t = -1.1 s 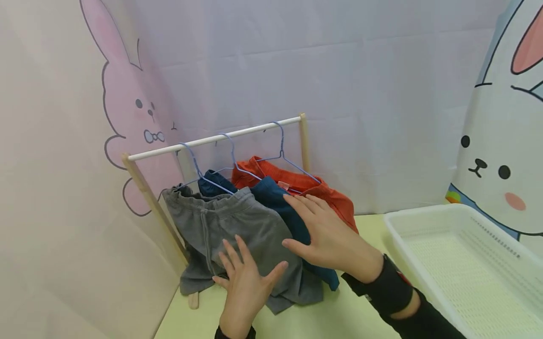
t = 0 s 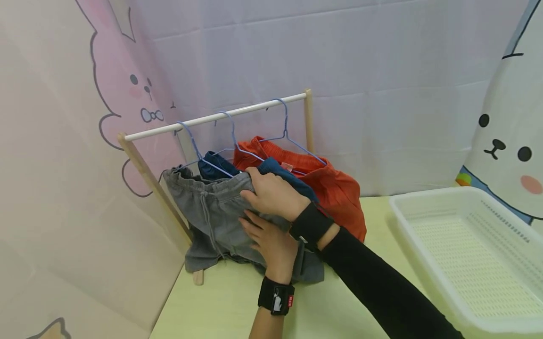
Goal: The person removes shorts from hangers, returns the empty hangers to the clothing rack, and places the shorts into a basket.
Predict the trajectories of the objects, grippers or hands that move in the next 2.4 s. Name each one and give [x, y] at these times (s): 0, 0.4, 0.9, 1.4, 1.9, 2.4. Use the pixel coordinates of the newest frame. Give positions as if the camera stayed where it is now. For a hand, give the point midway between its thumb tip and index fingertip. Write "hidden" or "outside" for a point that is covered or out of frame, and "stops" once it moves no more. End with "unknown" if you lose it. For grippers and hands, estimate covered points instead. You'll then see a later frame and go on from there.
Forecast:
gray drawstring shorts: [229, 218] [227, 217] [227, 217] [228, 216] [236, 210] [281, 231]
blue wire hanger: [202, 160] [201, 160] [201, 160] [198, 153] [205, 140] [248, 136]
left hand: [269, 217] [271, 210] [275, 205] [276, 206] [273, 224] [207, 215]
right hand: [244, 183] [244, 186] [245, 193] [242, 183] [256, 175] [312, 176]

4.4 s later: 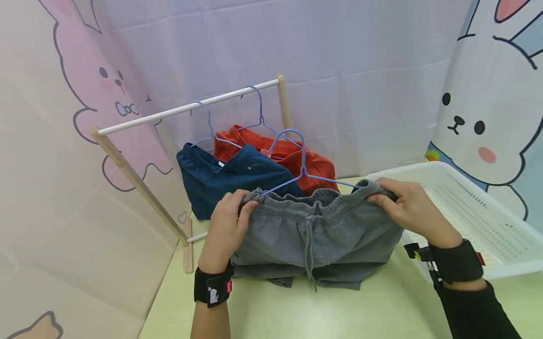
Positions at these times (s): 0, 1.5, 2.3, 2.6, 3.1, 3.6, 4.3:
blue wire hanger: [304, 175] [286, 179] [284, 179] [283, 178] [285, 181] [278, 179] [278, 180]
left hand: [255, 200] [285, 186] [284, 187] [283, 186] [284, 188] [276, 186] [276, 188]
right hand: [368, 199] [349, 198] [365, 199] [374, 200] [379, 205] [388, 211] [388, 211]

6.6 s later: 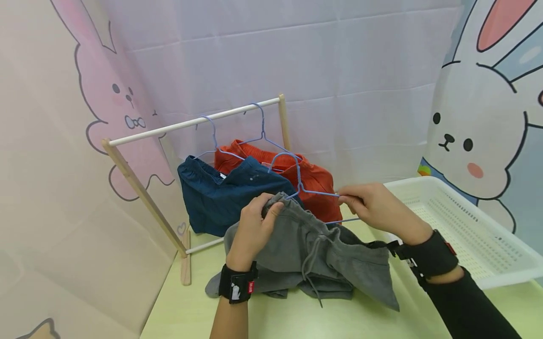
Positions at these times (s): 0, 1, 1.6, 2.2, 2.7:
blue wire hanger: [301, 191] [342, 185] [380, 180] [375, 169] [294, 162]
left hand: [281, 203] [275, 207] [275, 211] [278, 218] [290, 229]
right hand: [338, 204] [384, 196] [427, 193] [421, 186] [346, 174]

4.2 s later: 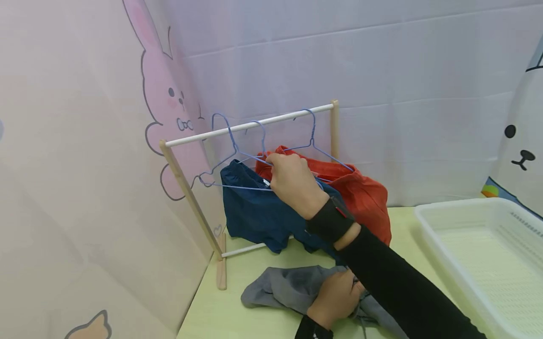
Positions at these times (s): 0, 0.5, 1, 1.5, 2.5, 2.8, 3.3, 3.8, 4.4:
gray drawstring shorts: [310, 287] [306, 287] [306, 287] [313, 288] [371, 299] [362, 297] [355, 296] [361, 297] hidden
blue wire hanger: [238, 154] [233, 167] [235, 166] [232, 170] stops
left hand: [365, 276] [365, 270] [363, 277] [359, 290] [359, 280] [335, 275] [305, 278] [328, 290] unknown
right hand: [269, 166] [262, 179] [264, 183] [283, 182] [395, 232] [397, 263] [396, 288] [390, 302] unknown

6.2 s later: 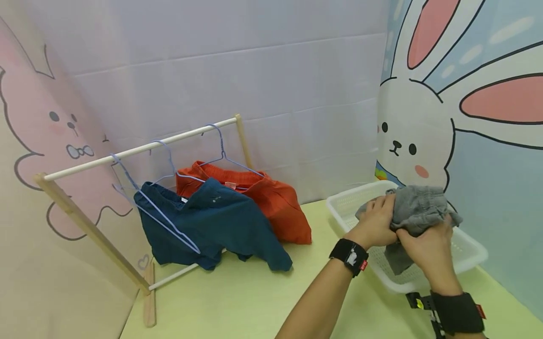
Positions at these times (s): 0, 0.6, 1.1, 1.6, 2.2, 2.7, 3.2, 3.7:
gray drawstring shorts: [414, 217] [409, 236] [408, 239] [397, 247] stops
dark teal shorts: [212, 223] [212, 223] [212, 223] [212, 223] [212, 223] [212, 223] [200, 222] [191, 224]
right hand: [417, 215] [423, 224] [415, 235] [404, 221] [320, 195] [246, 190] [222, 193] [211, 204]

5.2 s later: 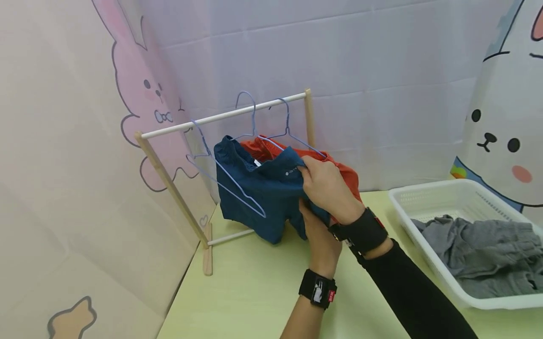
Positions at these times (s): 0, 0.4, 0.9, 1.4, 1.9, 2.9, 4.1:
dark teal shorts: [267, 191] [288, 195] [323, 212] [348, 230] [353, 241] [355, 243] [338, 245]
blue wire hanger: [255, 135] [288, 136] [311, 150] [333, 168] [332, 192] [332, 193] [310, 200]
left hand: [319, 208] [336, 210] [350, 236] [303, 216] [287, 202] [286, 213] [295, 209]
right hand: [299, 172] [329, 172] [366, 188] [388, 203] [388, 216] [383, 210] [362, 210]

